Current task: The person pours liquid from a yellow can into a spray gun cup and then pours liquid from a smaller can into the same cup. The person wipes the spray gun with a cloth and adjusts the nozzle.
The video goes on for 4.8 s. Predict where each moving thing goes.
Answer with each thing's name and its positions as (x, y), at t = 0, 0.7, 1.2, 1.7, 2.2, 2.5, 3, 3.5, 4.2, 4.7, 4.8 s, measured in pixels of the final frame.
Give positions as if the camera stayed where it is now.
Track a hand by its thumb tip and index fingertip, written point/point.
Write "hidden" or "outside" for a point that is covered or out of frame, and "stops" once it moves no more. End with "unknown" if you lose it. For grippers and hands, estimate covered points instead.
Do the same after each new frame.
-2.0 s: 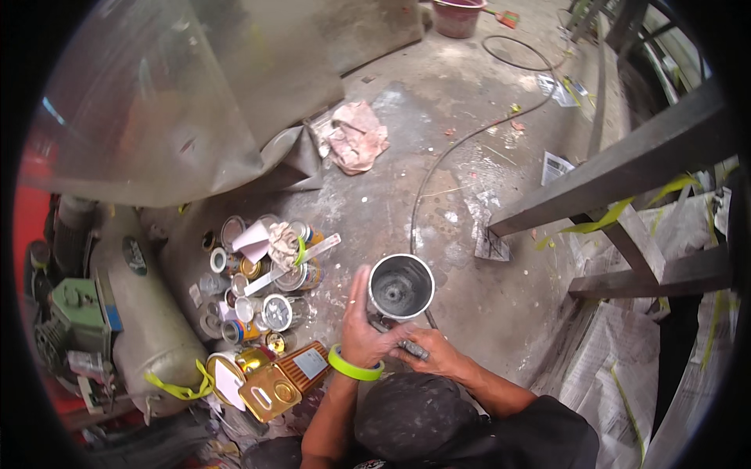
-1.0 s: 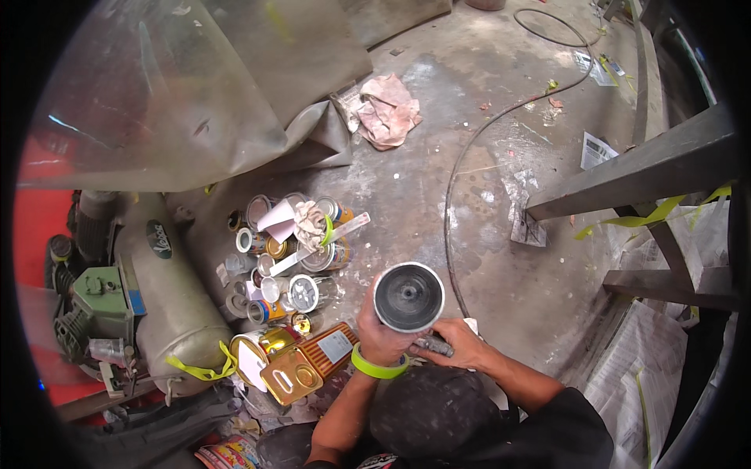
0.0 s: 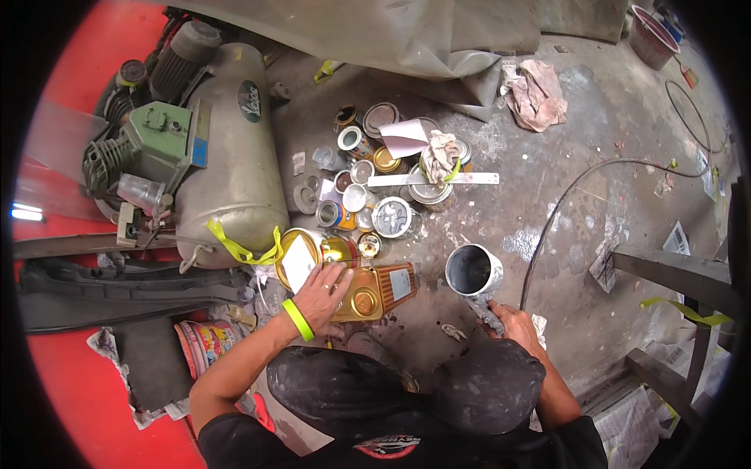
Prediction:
metal spray gun with cup: (476, 285) (465, 301) (451, 320) (454, 321) (454, 320) (453, 319) (454, 319) (454, 320) (455, 320) (471, 310) (474, 308)
rectangular yellow-gold can: (366, 293) (388, 326) (365, 357) (371, 355) (370, 355) (370, 355) (370, 353) (370, 351) (372, 352) (396, 335) (391, 322)
left hand: (338, 332)/(352, 272) (368, 340)/(425, 309) (370, 351)/(409, 330) (382, 346)/(415, 327) (382, 348)/(415, 327) (382, 348)/(417, 325) (385, 345)/(395, 333) (391, 347)/(390, 333) (387, 351)/(386, 333) (365, 356)/(395, 299) (358, 347)/(380, 288)
right hand: (489, 327)/(493, 303) (492, 336)/(488, 309) (484, 347)/(477, 325) (485, 347)/(481, 329) (485, 347)/(479, 327) (485, 347)/(481, 328) (485, 346)/(481, 329) (484, 348)/(480, 329) (484, 348)/(478, 331) (494, 344)/(487, 320) (494, 340)/(489, 316)

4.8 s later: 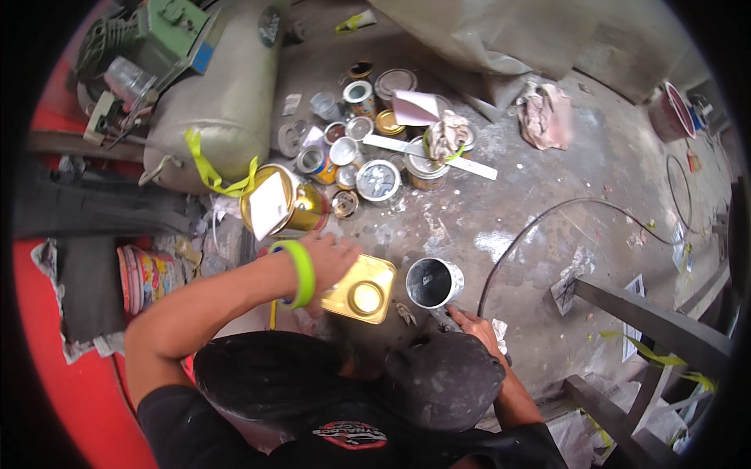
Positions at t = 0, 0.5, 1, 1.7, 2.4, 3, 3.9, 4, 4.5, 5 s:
metal spray gun with cup: (437, 294) (585, 297) (603, 293) (548, 280) (583, 270) (547, 270) (538, 276) (539, 278) (533, 270) (539, 269)
rectangular yellow-gold can: (356, 288) (362, 240) (348, 242) stops
round silver cup lid: (445, 276) (445, 276) (463, 264) (502, 235) (505, 202) (496, 233) (487, 239) (486, 237) (482, 245) (485, 253)
left hand: (313, 309)/(350, 250) (342, 276)/(346, 209) (451, 287)/(461, 277) (488, 254)/(510, 210) (507, 225)/(505, 180) (499, 251)/(504, 213) (496, 243)/(490, 223) (496, 250)/(492, 222) (479, 265)/(493, 228) (473, 267)/(495, 229)
right hand: (450, 331)/(449, 306) (547, 311)/(537, 310) (565, 306)/(550, 304) (513, 301)/(507, 312) (540, 289)/(533, 288) (508, 296)/(511, 306) (502, 301)/(504, 312) (503, 302)/(505, 312) (499, 297)/(502, 307) (504, 294)/(507, 302)

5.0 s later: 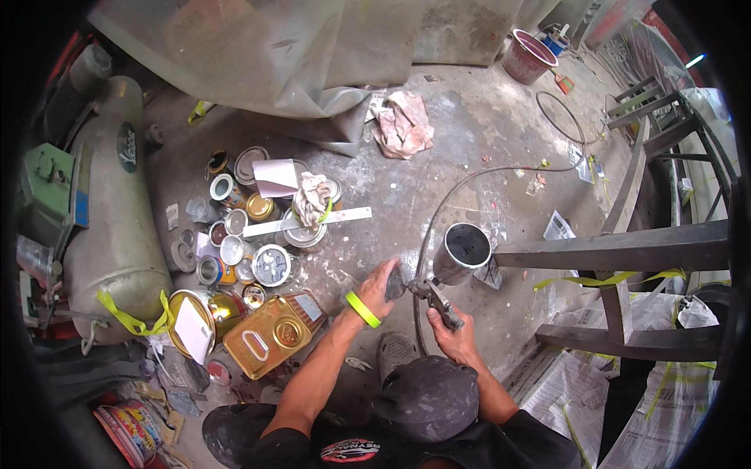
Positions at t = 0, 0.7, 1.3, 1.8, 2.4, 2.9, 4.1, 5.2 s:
metal spray gun with cup: (449, 273) (442, 279) (435, 275) (429, 276) (453, 270) (535, 234) (563, 129) (534, 117)
round silver cup lid: (394, 283) (378, 274) (387, 278) (391, 281) (378, 277) (423, 284) hidden hidden
long black air hose: (462, 179) (462, 179) (462, 179) (462, 179) (462, 179) (454, 177) (420, 182) (422, 182)
left hand: (392, 298)/(394, 258) (370, 261)/(371, 252) (392, 294)/(370, 252) (394, 296)/(373, 257) (392, 288)/(375, 259) (437, 285)/(431, 281) (489, 237)/(502, 231) (473, 237)/(484, 229)
right hand: (428, 311)/(435, 314) (424, 320)/(427, 316) (419, 315)/(428, 315) (413, 316)/(422, 319) (429, 309)/(432, 309) (497, 258)/(487, 272) (528, 144)/(513, 161) (477, 148)/(474, 181)

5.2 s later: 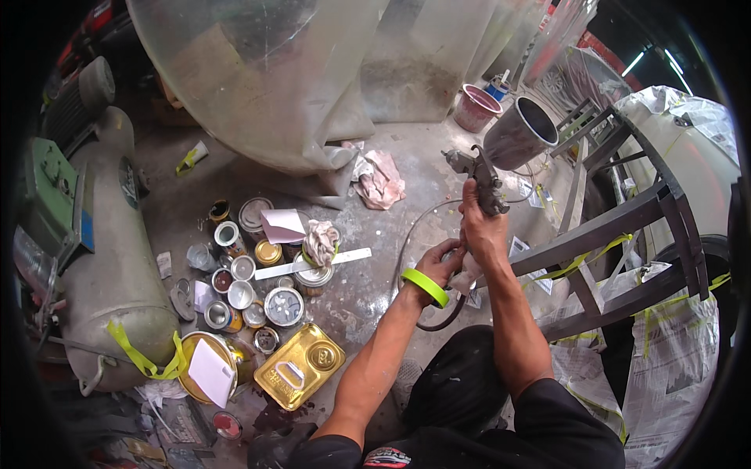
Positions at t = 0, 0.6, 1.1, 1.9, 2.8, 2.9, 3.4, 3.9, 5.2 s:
metal spray gun with cup: (499, 158) (491, 162) (497, 160) (479, 165) (454, 170) (452, 171) (447, 173) (431, 183) (495, 164)
round silver cup lid: hidden hidden hidden hidden (399, 224) (405, 227) (398, 226) (376, 227) hidden
long black air hose: (420, 217) (416, 220) (413, 219) (401, 256) (400, 268) (400, 269) (397, 270) (402, 244) (422, 219)
left hand: (465, 251)/(469, 246) (457, 254)/(462, 248) (463, 253)/(468, 246) (420, 195)/(419, 170) (381, 180)/(407, 203) (388, 182)/(411, 203) (377, 184)/(412, 194) (384, 191)/(389, 195) (448, 244)/(452, 243)
right hand: (465, 184)/(462, 208) (465, 183)/(457, 200) (487, 177)/(467, 203) (501, 197)/(455, 203) (453, 201)/(441, 231) (451, 204)/(443, 234) (453, 204)/(429, 222) (434, 218)/(426, 237) (468, 184)/(458, 209)

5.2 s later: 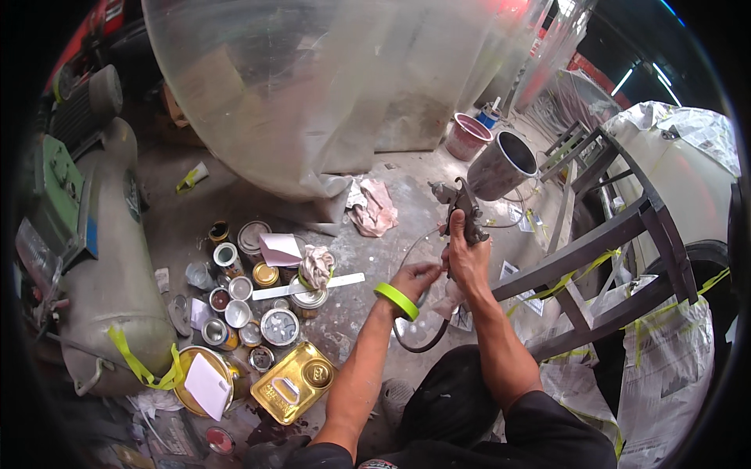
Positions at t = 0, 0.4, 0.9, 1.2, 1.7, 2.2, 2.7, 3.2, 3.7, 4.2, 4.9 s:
metal spray gun with cup: (481, 192) (495, 190) (497, 196) (496, 188) (427, 309) (445, 297) (435, 306) (436, 296) (438, 301) (502, 287) (459, 292)
small crumpled white cloth: (316, 266) (316, 266) (316, 266) (316, 266) (316, 266) (316, 266) (298, 239) (399, 293) (389, 302) (442, 305) (414, 322)
long black air hose: (414, 245) (418, 244) (415, 247) (406, 249) (420, 244) (443, 234) (443, 233) (431, 231) (422, 246) (408, 254) (418, 254)
left hand: (439, 269)/(443, 267) (447, 279)/(456, 278) (449, 276)/(458, 278) (455, 285)/(440, 269) (331, 409)/(308, 365) (326, 290)/(320, 257) (304, 242)/(297, 238) (396, 308)/(395, 298) (388, 306)/(380, 295) (431, 318)/(439, 287) (405, 302)/(418, 297)
right hand: (456, 212)/(447, 235) (473, 209)/(458, 231) (478, 210)/(460, 227) (479, 208)/(465, 228) (419, 334)/(415, 349) (428, 322)/(424, 341) (423, 331)/(418, 347) (430, 324)/(423, 341) (434, 330)/(426, 344) (542, 314)/(505, 310) (454, 322)/(443, 327)

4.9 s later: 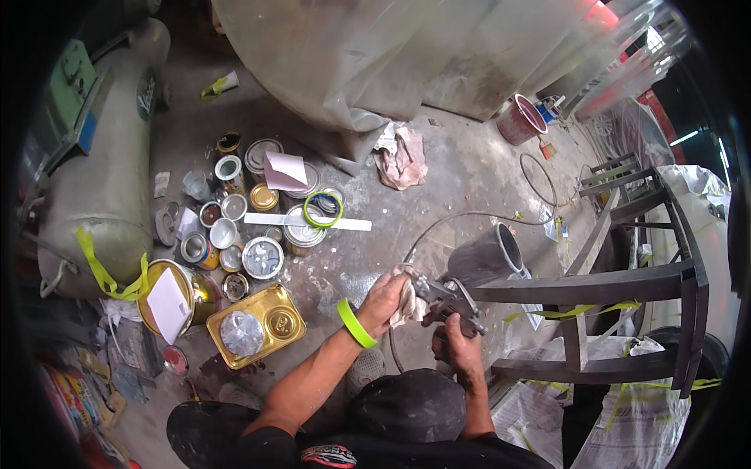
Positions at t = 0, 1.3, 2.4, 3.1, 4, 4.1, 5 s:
metal spray gun with cup: (467, 281) (453, 284) (520, 233) (567, 211) (585, 222) (582, 220) (566, 201)
small crumpled white cloth: (407, 297) (400, 305) (423, 330) (447, 310) (455, 309) (455, 308) (449, 311)
long black air hose: (437, 223) (445, 216) (447, 240) (431, 222) (425, 214) stops
left hand: (405, 272)/(420, 271) (409, 268)/(414, 290) (446, 312)/(450, 297) (478, 277)/(486, 276) (487, 283)/(494, 282) (486, 283)/(493, 282) (480, 283)/(485, 282)
right hand: (451, 314)/(436, 314) (419, 317)/(425, 306) (487, 255)/(467, 267) (550, 212)/(520, 225) (567, 232)/(530, 236) (566, 231)/(529, 234) (546, 219)/(512, 230)

